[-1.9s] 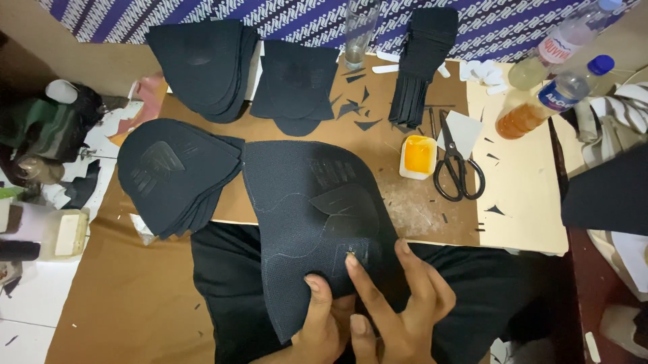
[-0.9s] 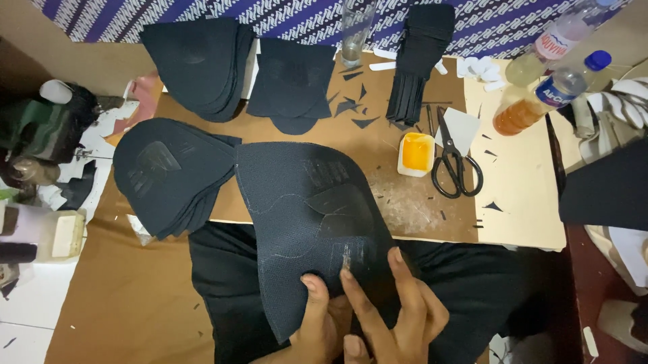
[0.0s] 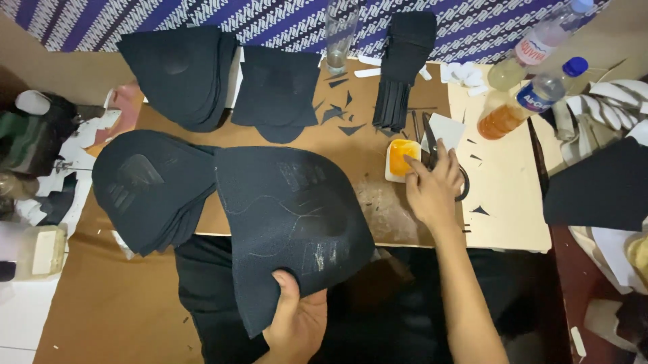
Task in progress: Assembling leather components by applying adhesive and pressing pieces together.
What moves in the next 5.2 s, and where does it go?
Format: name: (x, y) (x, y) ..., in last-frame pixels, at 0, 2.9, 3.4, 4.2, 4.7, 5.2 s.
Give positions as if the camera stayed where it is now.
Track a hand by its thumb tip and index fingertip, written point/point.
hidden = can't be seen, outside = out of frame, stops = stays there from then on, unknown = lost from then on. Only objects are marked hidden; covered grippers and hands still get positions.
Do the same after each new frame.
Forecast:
large rounded black leather panel: (291, 222) (291, 241) (288, 240) (286, 240) (289, 238) (289, 236)
left hand: (284, 280)/(294, 241) (340, 294)/(331, 281) (300, 303)/(345, 291) (290, 299)/(336, 269) (292, 293)/(303, 250) (293, 293)/(320, 259)
right hand: (412, 174)/(408, 158) (328, 329)/(322, 282) (327, 335)/(329, 295) (343, 346)/(323, 307) (342, 339)/(342, 285) (334, 336)/(328, 290)

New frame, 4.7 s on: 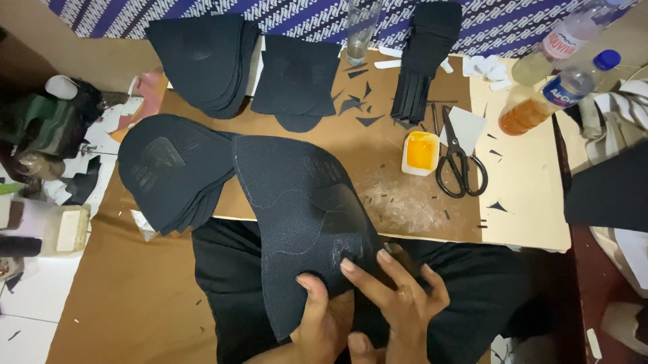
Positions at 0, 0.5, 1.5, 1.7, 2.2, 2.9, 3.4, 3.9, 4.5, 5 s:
large rounded black leather panel: (304, 220) (303, 220) (314, 223) (312, 210) (323, 228) (293, 55) (298, 81) stops
narrow black leather strip: hidden hidden hidden hidden hidden hidden hidden hidden (366, 162) (379, 195)
left hand: (303, 277)/(315, 236) (304, 278)/(331, 247) (258, 199)/(286, 199) (249, 203)/(285, 188) (258, 174)/(299, 177) (290, 80)/(283, 94) (304, 161)/(303, 160) (325, 181)/(332, 170) (368, 165)/(365, 158) (384, 194)/(381, 189)
right hand: (352, 322)/(353, 271) (344, 319)/(339, 276) (363, 249)/(411, 183) (357, 237)/(415, 189) (380, 236)/(412, 159) (442, 205)/(481, 168) (439, 131)/(464, 95) (397, 118)/(396, 84) (382, 153)/(395, 108) (407, 169)/(421, 154)

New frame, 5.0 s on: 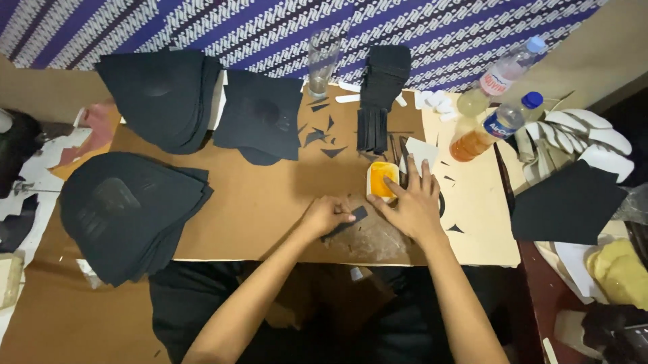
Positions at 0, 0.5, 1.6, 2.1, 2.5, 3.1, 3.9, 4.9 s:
narrow black leather strip: (346, 221) (368, 226) (365, 227) (365, 227) (365, 225) stops
left hand: (351, 220)/(348, 215) (369, 227)/(364, 220) (368, 227)/(367, 224) (367, 228)/(366, 226) (363, 222)/(361, 222) (318, 209)/(318, 220) (317, 209)/(320, 212) (318, 210)/(320, 214)
right hand: (372, 197)/(384, 182) (388, 190)/(388, 188) (391, 234)/(388, 218) (385, 241)/(384, 224) (382, 238)/(381, 217) (353, 257)/(351, 234) (341, 263)/(340, 242) (365, 255)/(364, 232)

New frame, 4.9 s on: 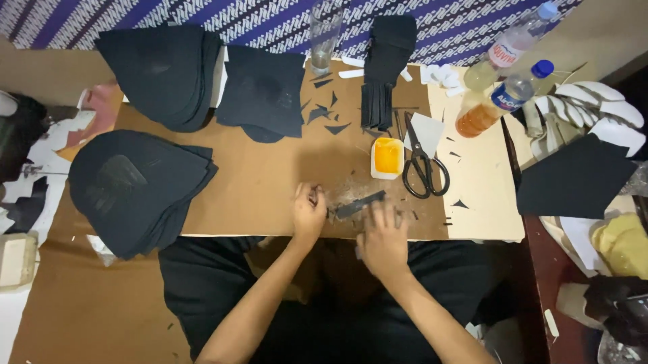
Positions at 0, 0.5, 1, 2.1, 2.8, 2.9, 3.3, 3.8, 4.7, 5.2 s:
left hand: (319, 188)/(320, 192) (319, 191)/(322, 193) (320, 190)/(323, 193) (338, 216)/(340, 212) (333, 212)/(340, 202) (334, 212)/(339, 202) (334, 213)/(340, 202) (349, 218)/(345, 203) (345, 215)/(348, 205) (355, 217)/(347, 202)
right hand: (366, 231)/(365, 209) (358, 231)/(360, 211) (381, 222)/(382, 198) (399, 239)/(426, 212) outside outside (621, 289)/outside (432, 246)/(461, 231) outside (425, 228)/(436, 214)

